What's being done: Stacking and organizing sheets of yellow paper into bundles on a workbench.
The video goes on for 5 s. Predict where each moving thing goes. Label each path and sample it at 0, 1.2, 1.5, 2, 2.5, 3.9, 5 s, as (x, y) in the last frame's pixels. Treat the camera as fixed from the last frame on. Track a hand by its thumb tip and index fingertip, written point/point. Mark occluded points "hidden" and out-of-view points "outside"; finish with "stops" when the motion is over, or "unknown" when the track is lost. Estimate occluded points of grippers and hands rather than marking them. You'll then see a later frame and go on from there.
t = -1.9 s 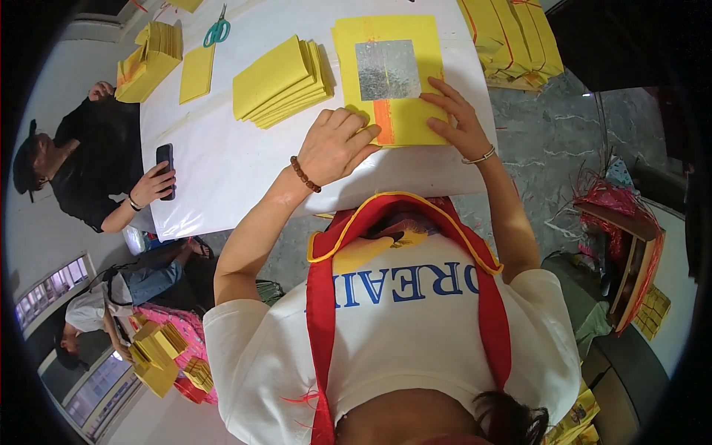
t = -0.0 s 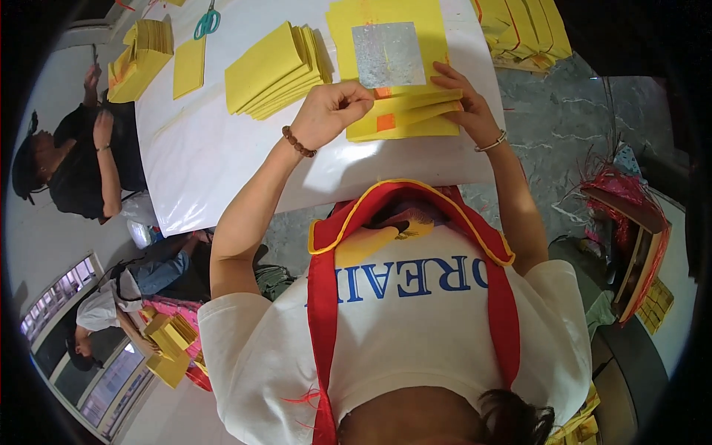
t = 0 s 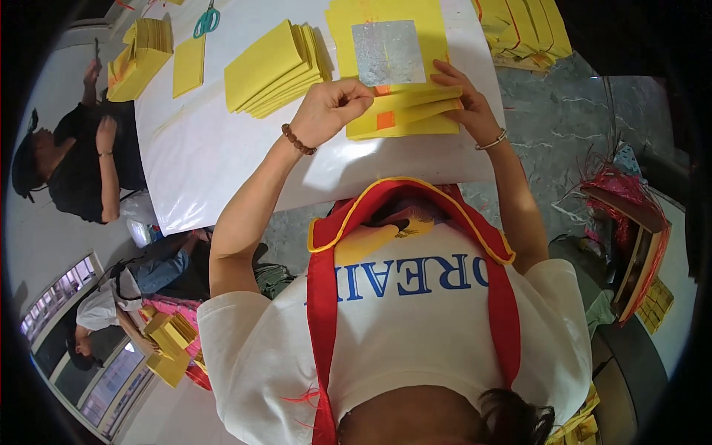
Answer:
yellow paper sheets with silver foil square: (393, 56) (399, 102) (394, 72) (394, 72) (398, 72) (283, 26) hidden
left hand: (367, 103)/(365, 105) (351, 137)/(368, 120) (355, 84)/(354, 77) (360, 75)/(345, 62) (388, 102)/(389, 65) (261, 59)/(269, 29) (267, 67)/(279, 72)
right hand: (440, 107)/(432, 77) (442, 128)/(433, 106) (435, 86)/(434, 71) (433, 81)/(432, 68) (433, 80)/(433, 67) (445, 106)/(465, 59) (308, 63)/(319, 30)

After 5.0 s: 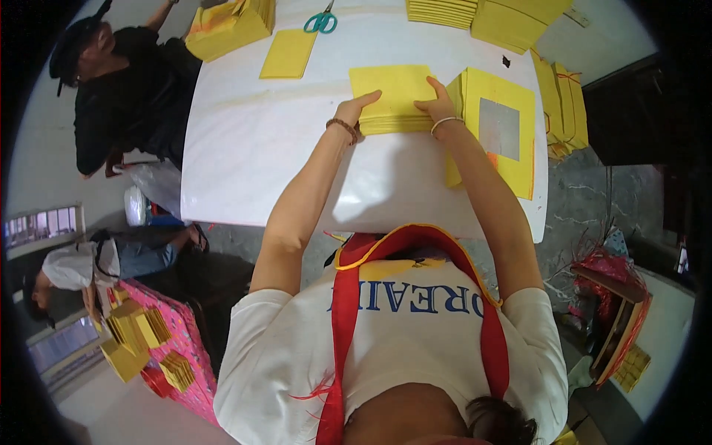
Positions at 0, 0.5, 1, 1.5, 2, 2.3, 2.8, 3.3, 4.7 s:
stack of folded yellow paper: (393, 98) (388, 95) (322, 132) (336, 144) (332, 115) (338, 129) (347, 140) (339, 135) (353, 128)
left hand: (377, 92)/(377, 101) (372, 97)/(361, 94) (325, 167)/(289, 113) (338, 179)/(312, 122) (341, 150)/(303, 110) (348, 173)/(318, 114) (362, 177)/(346, 136) (358, 161)/(328, 121) (359, 172)/(373, 93)
right hand: (410, 104)/(424, 80) (407, 105)/(440, 86) (361, 174)/(385, 111) (372, 177)/(385, 128) (375, 159)/(380, 133) (403, 123)/(400, 100) (407, 112)/(375, 108) (382, 170)/(388, 113) (362, 159)/(371, 113)

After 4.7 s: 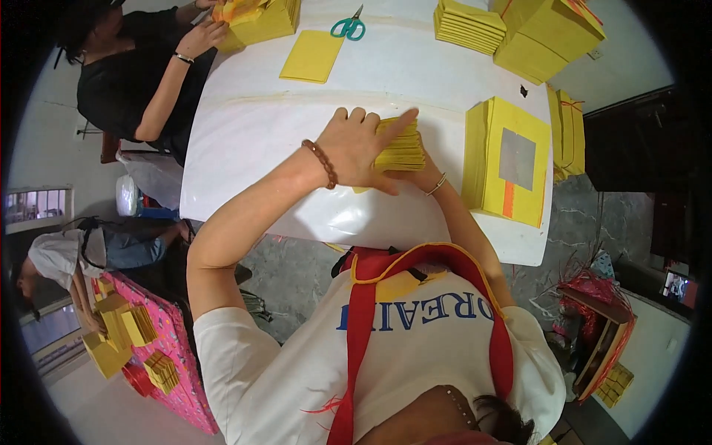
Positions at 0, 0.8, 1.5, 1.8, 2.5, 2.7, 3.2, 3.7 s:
stack of folded yellow paper: (395, 147) (381, 155) (374, 163) (388, 146) (418, 138) (417, 139) (414, 140) (411, 142)
left hand: (385, 189)/(409, 111) (352, 172)/(316, 93) (353, 185)/(315, 128) (344, 134)/(337, 124) (377, 134)/(374, 111) (379, 138)/(375, 117) (382, 135)/(370, 122) (384, 130)/(369, 123)
right hand: (381, 174)/(394, 129) (463, 176)/(431, 131) (394, 192)/(413, 143) (422, 146)/(407, 144) (444, 143)/(422, 131) (444, 144)/(421, 133) (441, 146)/(418, 134) (437, 147)/(415, 137)

